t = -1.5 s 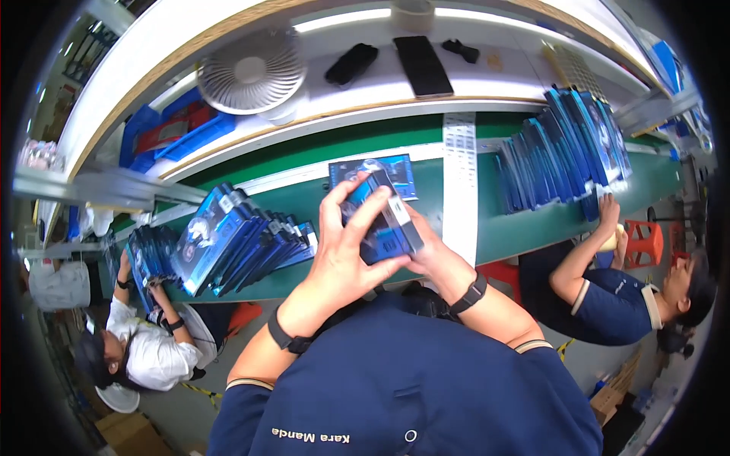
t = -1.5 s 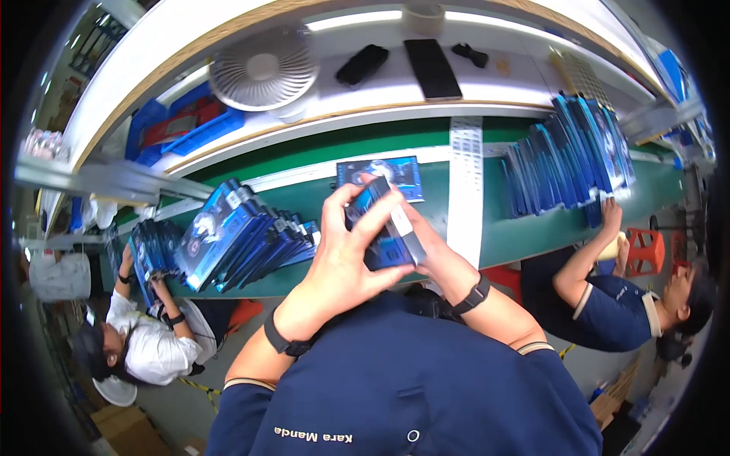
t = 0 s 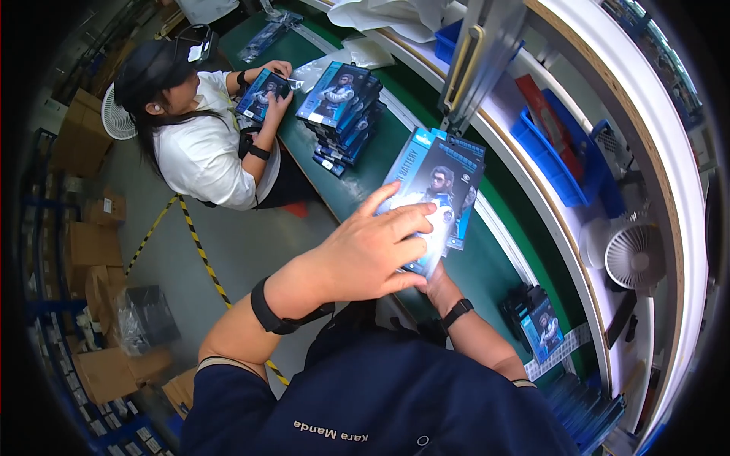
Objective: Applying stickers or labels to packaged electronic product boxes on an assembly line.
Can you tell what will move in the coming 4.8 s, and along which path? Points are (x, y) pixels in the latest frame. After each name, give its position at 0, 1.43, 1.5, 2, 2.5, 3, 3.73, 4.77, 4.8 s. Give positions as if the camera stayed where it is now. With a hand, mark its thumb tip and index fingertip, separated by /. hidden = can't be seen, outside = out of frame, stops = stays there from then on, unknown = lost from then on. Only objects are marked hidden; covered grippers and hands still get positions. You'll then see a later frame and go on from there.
blue battery box: (431, 199) (360, 91) (364, 91) hidden hidden hidden hidden hidden hidden
stack of blue battery boxes: (443, 205) (365, 131) (366, 131) (366, 139) stops
stack of blue battery boxes: (576, 416) (576, 416) (576, 416) (576, 416) (576, 416) (578, 405) (517, 410) (540, 368) (540, 368)
blue battery box: hidden hidden hidden hidden (593, 398) (592, 402) (516, 408) (553, 375) (553, 375)
blue battery box: hidden hidden hidden hidden hidden hidden (537, 364) (508, 385) (509, 382)
left hand: (421, 285)/(409, 261) (364, 148)/(368, 127) (364, 148)/(370, 126) (527, 293)/(539, 293) (568, 355)/(560, 347) (558, 352)/(549, 349) (476, 356)/(480, 348) (454, 336)/(447, 339) (455, 346)/(448, 347)
right hand: (422, 218)/(393, 215) (403, 152)/(402, 162) (417, 168)/(413, 174) (486, 327)/(478, 316) (519, 410)/(512, 401) (528, 412)/(527, 399) (489, 404)/(487, 397) (495, 389)/(519, 370) (492, 390)/(517, 369)

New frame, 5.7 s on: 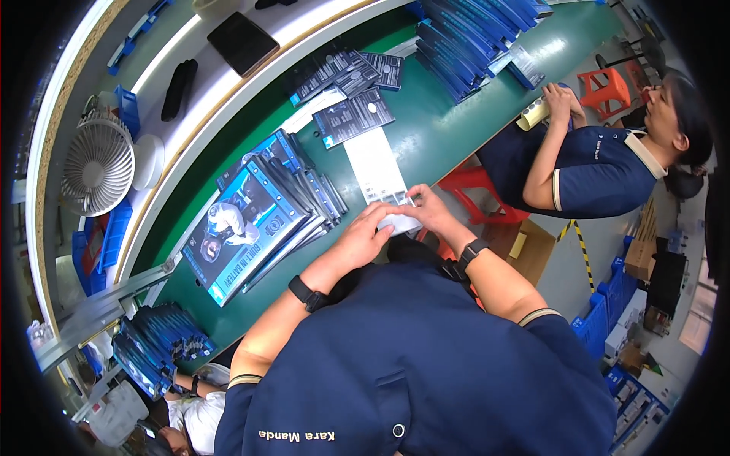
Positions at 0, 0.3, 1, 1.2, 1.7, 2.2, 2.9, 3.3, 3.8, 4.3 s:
long white label strip: (379, 177) (395, 185) (433, 196) (419, 186) (407, 192) (402, 200) (390, 208) (401, 217) (388, 228) (291, 240)
left hand: (390, 229)/(400, 212) (397, 206)/(391, 163) (428, 227)/(419, 167) (400, 200)/(390, 156) (405, 210)/(398, 160) (401, 183)/(393, 180) (386, 173)/(383, 173) (404, 189)/(393, 196) (395, 249)/(388, 199) (294, 282)/(282, 253)
right hand: (400, 207)/(408, 193) (412, 200)/(399, 161) (466, 222)/(456, 122) (449, 206)/(440, 128) (432, 180)/(437, 169) (434, 179)/(436, 172) (402, 178)/(384, 142) (405, 178)/(385, 101) (336, 147)/(330, 56) (291, 160)/(268, 95)

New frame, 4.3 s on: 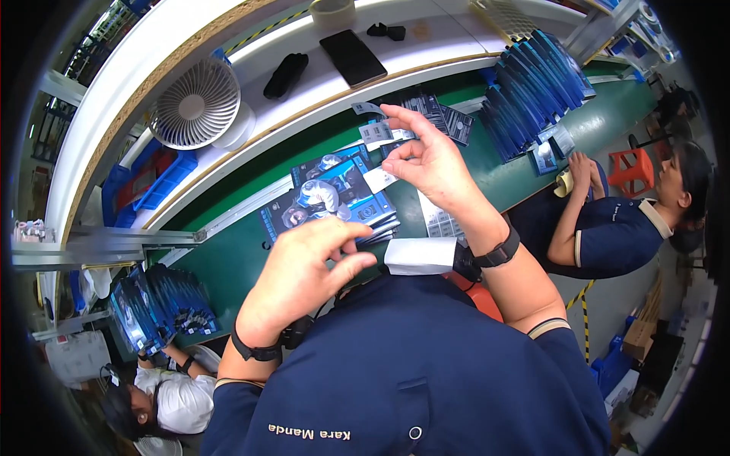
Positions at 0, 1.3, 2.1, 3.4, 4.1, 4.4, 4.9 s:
blue battery box: (323, 205) (316, 216) (269, 255) (249, 256) (249, 256) (249, 256) hidden
blue battery box: hidden hidden (328, 207) (337, 204) (323, 215) (252, 211) (272, 242)
left hand: (368, 264)/(365, 236) (339, 262)/(331, 184) (266, 218)/(256, 198) (359, 250)/(378, 211) (356, 256)/(326, 190) (267, 226)/(241, 185) (282, 251)/(265, 218)
right hand: (388, 166)/(384, 109) (332, 197)/(357, 106) (396, 185)/(398, 144) (399, 187)/(415, 139) (345, 199)/(362, 127) (394, 181)/(403, 170) (398, 174)/(408, 174)

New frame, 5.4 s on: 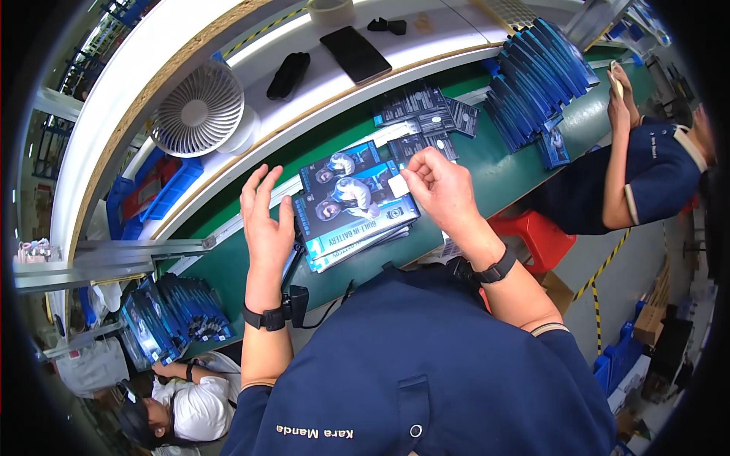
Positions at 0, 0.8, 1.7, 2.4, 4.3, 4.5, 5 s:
blue battery box: (355, 209) (376, 202) (373, 208) (369, 209) (275, 236) stops
blue battery box: (420, 148) (420, 148) (420, 148) (420, 148) (412, 159) (409, 160) (437, 153)
left hand: (287, 199)/(280, 169) (396, 230)/(382, 172) (392, 234)/(375, 181) (383, 245)/(395, 213) (281, 258)/(267, 234) (285, 262)/(273, 238) (288, 239)/(277, 218)
right hand: (403, 173)/(415, 172) (406, 178)/(414, 175) (404, 177)/(412, 174) (413, 176)/(419, 156) (439, 176)/(431, 135) (437, 180)/(420, 138) (467, 162)/(464, 157)

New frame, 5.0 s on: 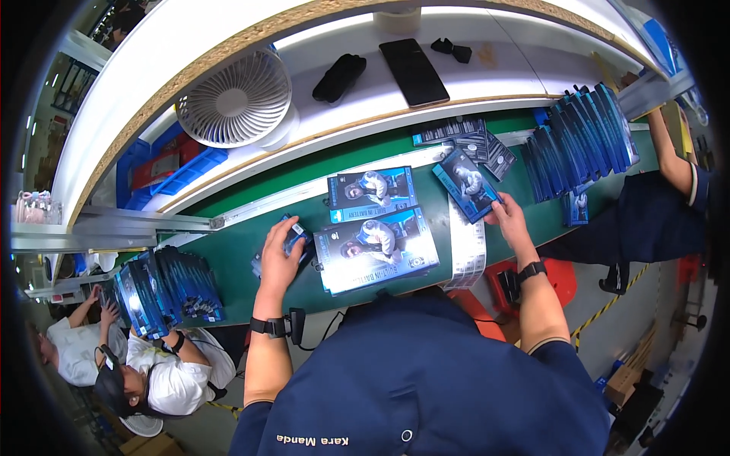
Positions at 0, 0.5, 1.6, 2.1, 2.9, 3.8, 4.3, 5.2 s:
blue battery box: (465, 185) (377, 183) (376, 180) hidden hidden hidden hidden hidden
blue battery box: hidden hidden (463, 167) (391, 199) (364, 181) hidden hidden hidden
blue battery box: hidden hidden (488, 144) (488, 144) (401, 137) (367, 176) stops
blue battery box: hidden hidden hidden hidden hidden (484, 145) (472, 168) (486, 183)
left hand: (301, 242)/(295, 218) (311, 215)/(308, 194) (267, 265)/(260, 244) (336, 165)/(350, 150) (320, 176)/(322, 156) (329, 224)/(309, 187) (329, 245)/(309, 205) (300, 245)/(279, 208)
right hand: (493, 202)/(490, 195) (422, 171)/(418, 157) (476, 181)/(481, 159) (428, 207)/(404, 190) (431, 168)/(399, 140) (491, 178)/(494, 134) (483, 203)/(487, 178) (519, 203)/(499, 192)

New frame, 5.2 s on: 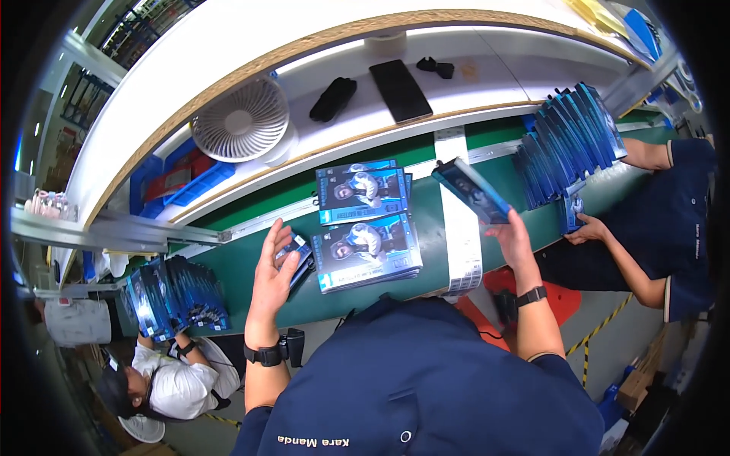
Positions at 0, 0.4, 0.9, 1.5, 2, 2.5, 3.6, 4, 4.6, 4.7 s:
long white label strip: (460, 228) (460, 228) (460, 228) (453, 214) (470, 234) (478, 227) (482, 240) (477, 232) (471, 225) (474, 220)
blue battery box: (472, 192) (368, 187) (356, 171) stops
left hand: (298, 253)/(280, 220) (308, 251)/(291, 217) (334, 255)/(312, 215) (274, 231)/(265, 196) (398, 350)/(431, 319) (482, 267)/(483, 253) (492, 259)/(485, 259) (490, 250)/(480, 258) (477, 237)/(473, 247) (477, 235)/(472, 245)
right hand: (507, 208)/(488, 200) (422, 144)/(405, 175) (424, 192)/(432, 195) (465, 301)/(474, 286) (485, 274)/(496, 249) (502, 274)/(503, 258) (514, 274)/(516, 261) (514, 270)/(522, 269) (500, 263)/(504, 258) (521, 257)/(526, 249)

